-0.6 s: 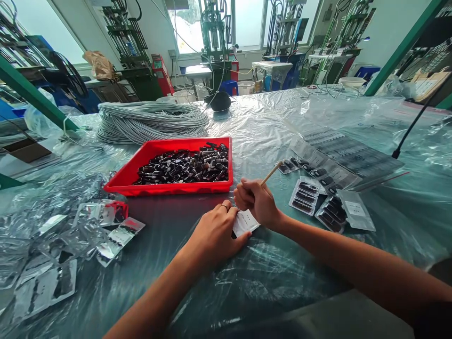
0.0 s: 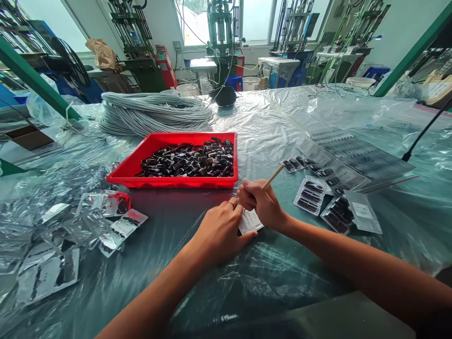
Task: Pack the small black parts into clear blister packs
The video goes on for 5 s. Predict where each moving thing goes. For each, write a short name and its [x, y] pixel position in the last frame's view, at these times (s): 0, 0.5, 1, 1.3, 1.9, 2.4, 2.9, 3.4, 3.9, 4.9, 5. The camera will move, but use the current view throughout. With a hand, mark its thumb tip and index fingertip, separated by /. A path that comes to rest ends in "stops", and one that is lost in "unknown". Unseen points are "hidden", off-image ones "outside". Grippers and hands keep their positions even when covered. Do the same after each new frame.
thin metal rod tool: [269, 180] [272, 179] [253, 177] [280, 162] [268, 180] [279, 159] [260, 155] [259, 171] [254, 176] [242, 189] [242, 189]
clear blister pack with white backing: [249, 220] [251, 220] [248, 225] [254, 216] [247, 220] [253, 210] [257, 211] [257, 211] [248, 189] [133, 172] [148, 169]
left hand: [255, 232]/[244, 214] [256, 231]/[242, 217] [256, 228]/[242, 218] [254, 236]/[240, 207] [251, 229]/[244, 215] [252, 228]/[240, 208] [193, 251]/[231, 237] [213, 233]/[232, 229] [239, 195]/[233, 207] [184, 169]/[185, 179] [188, 168]/[188, 178]
right hand: [240, 180]/[256, 202] [244, 176]/[261, 198] [234, 193]/[257, 201] [252, 166]/[273, 184] [241, 178]/[255, 199] [253, 166]/[270, 181] [260, 169]/[261, 169] [259, 177]/[261, 168] [252, 197]/[247, 194] [185, 175]/[184, 170] [194, 165]/[194, 169]

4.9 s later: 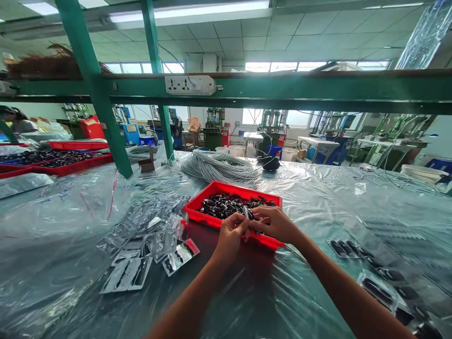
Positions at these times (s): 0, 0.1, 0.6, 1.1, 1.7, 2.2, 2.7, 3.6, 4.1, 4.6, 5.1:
thin metal rod tool: [297, 253] [297, 253] hidden hidden hidden hidden hidden [300, 242] [320, 236] [337, 232] [346, 236]
clear blister pack with white backing: [248, 216] [253, 216] [261, 210] [257, 213] [251, 208] [251, 206] [250, 208] hidden hidden hidden hidden
clear blister pack with white backing: [344, 249] [344, 249] [344, 249] [344, 249] [344, 249] [344, 249] [344, 249] [344, 249] [337, 249] [336, 264] [310, 280]
left hand: [253, 218]/[247, 225] [255, 218]/[249, 225] [247, 210]/[245, 214] [252, 217]/[251, 215] [245, 211]/[242, 214] [249, 213]/[245, 207] [250, 217]/[246, 211] [218, 198]/[211, 184] [237, 209]/[236, 196] [273, 239]/[275, 234] [301, 303]/[290, 269]
right hand: [249, 222]/[245, 217] [255, 216]/[253, 219] [253, 223]/[249, 204] [247, 225]/[247, 209] [261, 207]/[258, 198] [251, 218]/[249, 203] [254, 216]/[251, 209] [315, 247]/[310, 244] [328, 250]/[330, 246] [324, 247]/[320, 255] [320, 224]/[329, 255]

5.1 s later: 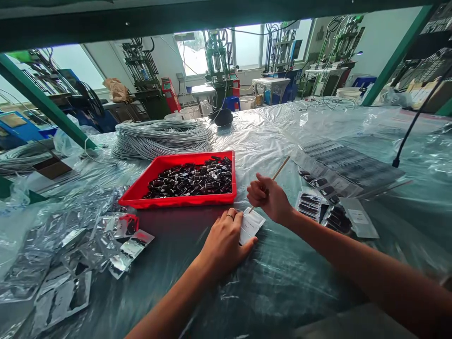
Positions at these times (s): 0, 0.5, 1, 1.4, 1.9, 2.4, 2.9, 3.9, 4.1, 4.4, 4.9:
thin metal rod tool: [276, 174] [268, 181] [279, 187] [262, 196] [256, 187] [265, 198] [268, 176] [267, 180] stops
clear blister pack with white backing: [250, 226] [249, 227] [245, 225] [242, 230] [246, 231] [242, 233] [246, 223] [156, 188] [169, 188] [181, 186] [171, 185]
left hand: [255, 238]/[246, 216] [255, 238]/[249, 218] [249, 238]/[239, 218] [249, 237]/[241, 224] [254, 239]/[243, 223] [253, 240]/[244, 221] [250, 237]/[240, 217] [176, 187]/[178, 177] [186, 187]/[187, 177] [179, 184]/[179, 180] [180, 184]/[185, 181]
right hand: [254, 171]/[267, 195] [245, 189]/[260, 202] [253, 184]/[267, 205] [236, 196]/[251, 214] [240, 202]/[260, 209] [235, 200]/[251, 218] [247, 183]/[261, 195] [180, 192]/[172, 178] [185, 189]/[180, 182] [202, 163]/[203, 170] [190, 193]/[181, 177]

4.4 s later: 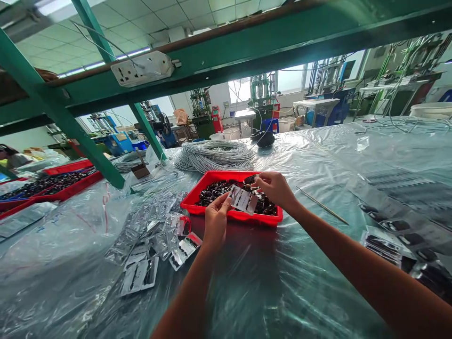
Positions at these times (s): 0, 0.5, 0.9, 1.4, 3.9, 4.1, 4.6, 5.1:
thin metal rod tool: [323, 206] [323, 206] [323, 206] [323, 206] hidden [344, 183] [333, 211] [323, 223]
clear blister pack with white backing: [243, 200] [240, 197] [234, 198] [232, 195] hidden hidden hidden hidden
clear blister pack with white backing: [370, 212] [370, 212] [370, 212] [370, 212] [370, 212] [364, 205] [294, 277] [298, 261]
left hand: [232, 196]/[231, 192] [237, 197]/[238, 194] [241, 201]/[240, 200] [229, 194]/[226, 195] [226, 198]/[225, 186] [230, 199]/[230, 187] [301, 297]/[289, 249] [305, 277]/[293, 253]
right hand: [253, 181]/[252, 186] [240, 206]/[235, 191] [238, 207]/[236, 195] [241, 204]/[236, 185] [356, 211]/[346, 200] [347, 193]/[344, 184] [307, 191]/[331, 213] [297, 211]/[313, 241]

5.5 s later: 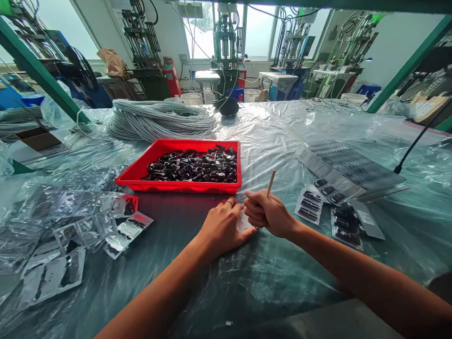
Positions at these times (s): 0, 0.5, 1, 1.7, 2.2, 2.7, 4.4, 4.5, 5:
thin metal rod tool: [269, 189] [283, 183] [279, 195] [289, 176] [277, 194] [267, 186] hidden hidden [238, 205]
clear blister pack with white backing: [244, 221] [251, 221] [249, 223] [251, 215] [249, 222] [249, 222] [188, 172] [187, 173] [189, 176]
left hand: [255, 230]/[244, 213] [256, 231]/[244, 215] [256, 229]/[247, 210] [257, 231]/[240, 203] [256, 231]/[247, 213] [256, 229]/[247, 215] [180, 174]/[188, 164] [179, 174]/[187, 166] [187, 177]/[187, 169]
right hand: [242, 188]/[263, 208] [260, 174]/[269, 199] [251, 184]/[264, 209] [262, 175]/[278, 195] [247, 187]/[260, 209] [240, 188]/[256, 205] [196, 173]/[189, 182] [193, 177]/[186, 183] [197, 171]/[202, 175]

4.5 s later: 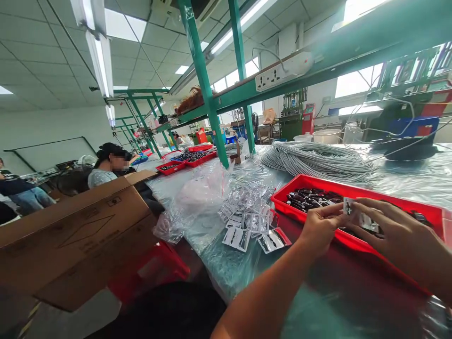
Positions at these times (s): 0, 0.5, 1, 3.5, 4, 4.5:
clear blister pack with white backing: [362, 216] [356, 218] [357, 211] [332, 209] [341, 209] [338, 212]
left hand: [362, 215]/[359, 207] [354, 217]/[352, 209] [349, 207]/[345, 206] [347, 210]/[339, 213] [374, 223]/[352, 213] [362, 219]/[348, 212]
right hand: [365, 222]/[343, 222] [370, 217]/[371, 223] [360, 221]/[355, 204] unknown

